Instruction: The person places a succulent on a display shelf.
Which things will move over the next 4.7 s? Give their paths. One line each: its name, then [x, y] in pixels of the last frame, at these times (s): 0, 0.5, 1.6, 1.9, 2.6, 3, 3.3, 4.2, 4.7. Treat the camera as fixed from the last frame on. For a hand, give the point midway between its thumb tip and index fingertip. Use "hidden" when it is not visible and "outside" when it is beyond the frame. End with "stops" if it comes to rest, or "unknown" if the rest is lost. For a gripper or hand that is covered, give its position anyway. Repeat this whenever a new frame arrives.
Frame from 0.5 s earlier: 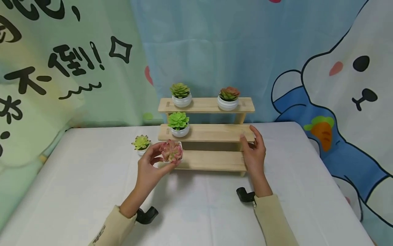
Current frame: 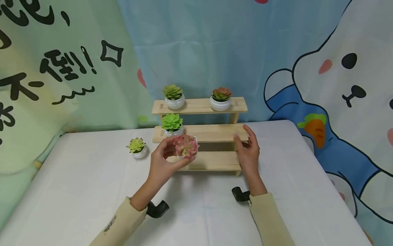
pink succulent in square white pot: [186, 147] [208, 136] [221, 124] stops
left hand: [199, 146] [218, 136] [233, 127] [233, 125] [231, 127] [227, 131] [223, 134] [177, 144] [153, 143]

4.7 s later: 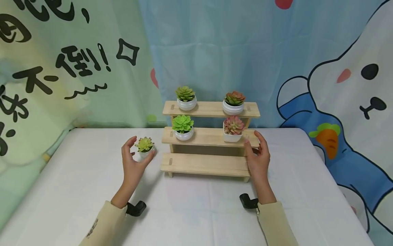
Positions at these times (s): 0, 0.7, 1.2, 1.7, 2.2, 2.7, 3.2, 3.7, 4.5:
yellow-green succulent in round white pot: [145, 147] [145, 147] [146, 147] [145, 147] [144, 148] [148, 152] [162, 159] [180, 160] [205, 159]
left hand: [161, 143] [162, 142] [163, 146] [162, 146] [162, 148] [166, 150] [178, 157] [196, 158] [219, 157]

